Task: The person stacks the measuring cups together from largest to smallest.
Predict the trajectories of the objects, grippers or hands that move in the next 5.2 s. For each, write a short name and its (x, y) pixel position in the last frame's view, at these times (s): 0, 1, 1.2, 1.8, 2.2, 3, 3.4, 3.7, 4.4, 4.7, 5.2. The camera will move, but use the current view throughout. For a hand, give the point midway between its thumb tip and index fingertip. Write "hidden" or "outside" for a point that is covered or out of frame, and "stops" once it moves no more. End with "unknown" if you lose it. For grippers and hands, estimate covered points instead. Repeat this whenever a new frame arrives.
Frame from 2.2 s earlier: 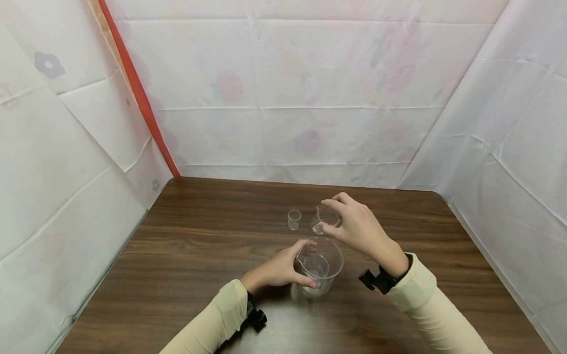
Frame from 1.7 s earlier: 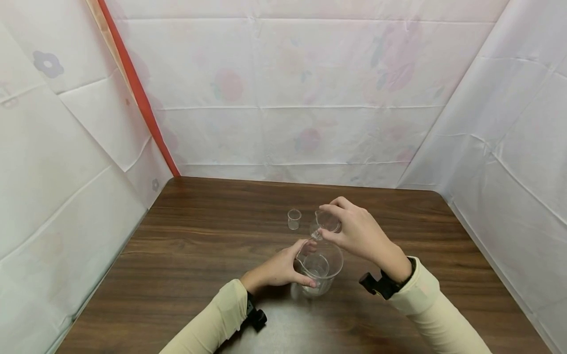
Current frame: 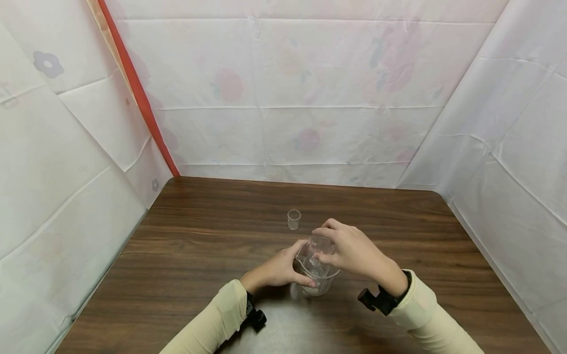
medium clear measuring cup: (319, 251) (317, 259) (317, 261) (316, 265) (316, 266) (316, 268) stops
right hand: (307, 247) (305, 257) (306, 258) (306, 261) (307, 264) (307, 266) (306, 266) stops

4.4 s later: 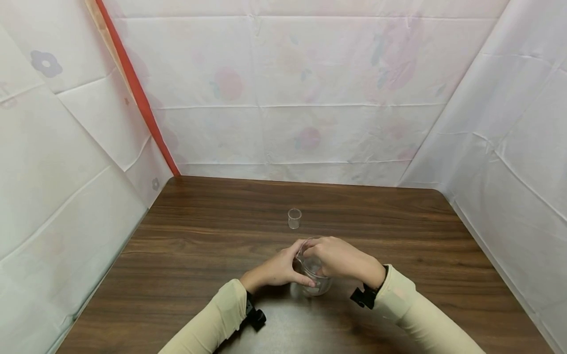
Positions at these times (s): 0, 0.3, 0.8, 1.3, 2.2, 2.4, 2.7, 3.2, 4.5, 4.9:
right hand: (302, 267) (303, 269) (302, 268) (302, 268) (303, 268) (302, 266) (302, 266) (300, 265) (304, 240) (307, 230)

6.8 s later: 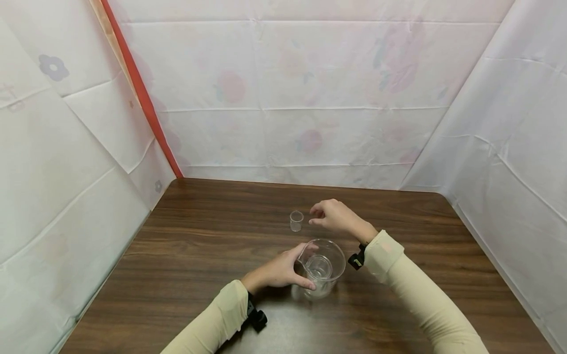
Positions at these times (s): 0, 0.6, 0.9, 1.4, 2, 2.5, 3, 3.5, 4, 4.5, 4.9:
small clear measuring cup: (296, 221) (296, 221) (296, 221) (296, 221) (297, 221) (296, 220) (297, 221) (303, 223) (308, 223) stops
right hand: (302, 219) (299, 219) (297, 219) (291, 220) (288, 222) (286, 217) (285, 220) (290, 222) (296, 219) stops

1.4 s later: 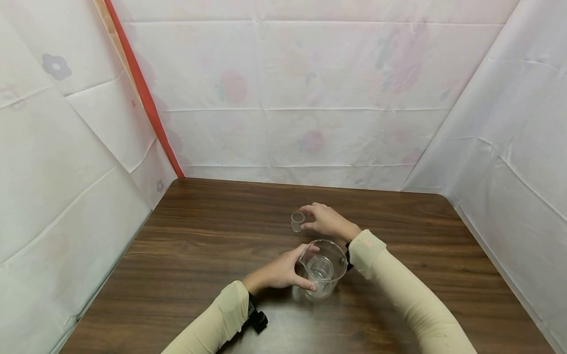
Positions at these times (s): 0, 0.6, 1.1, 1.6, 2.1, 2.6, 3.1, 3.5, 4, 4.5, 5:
small clear measuring cup: (298, 221) (298, 222) (297, 221) (298, 222) (305, 224) (309, 224) (311, 224) (312, 224) (312, 221) (312, 218) (314, 216)
right hand: (293, 220) (289, 223) (287, 217) (286, 221) (292, 223) (297, 219) (299, 224) (300, 222) (301, 218) stops

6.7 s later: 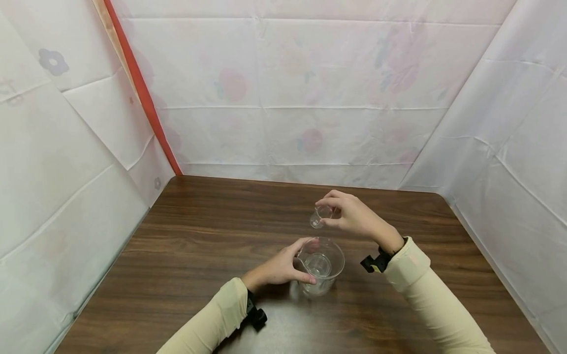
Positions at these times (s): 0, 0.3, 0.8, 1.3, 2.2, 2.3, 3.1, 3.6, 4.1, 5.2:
small clear measuring cup: (321, 215) (321, 217) (321, 219) (321, 222) (321, 231) (321, 233) (321, 244) (321, 250) (319, 256) (317, 263)
right hand: (312, 215) (312, 216) (313, 219) (312, 221) (312, 230) (312, 232) (311, 246) (309, 252) (308, 260) (307, 266)

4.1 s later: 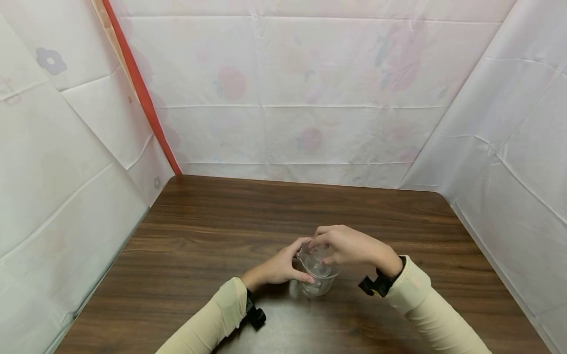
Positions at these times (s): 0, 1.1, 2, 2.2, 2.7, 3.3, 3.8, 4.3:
small clear measuring cup: (319, 256) (317, 262) (315, 266) stops

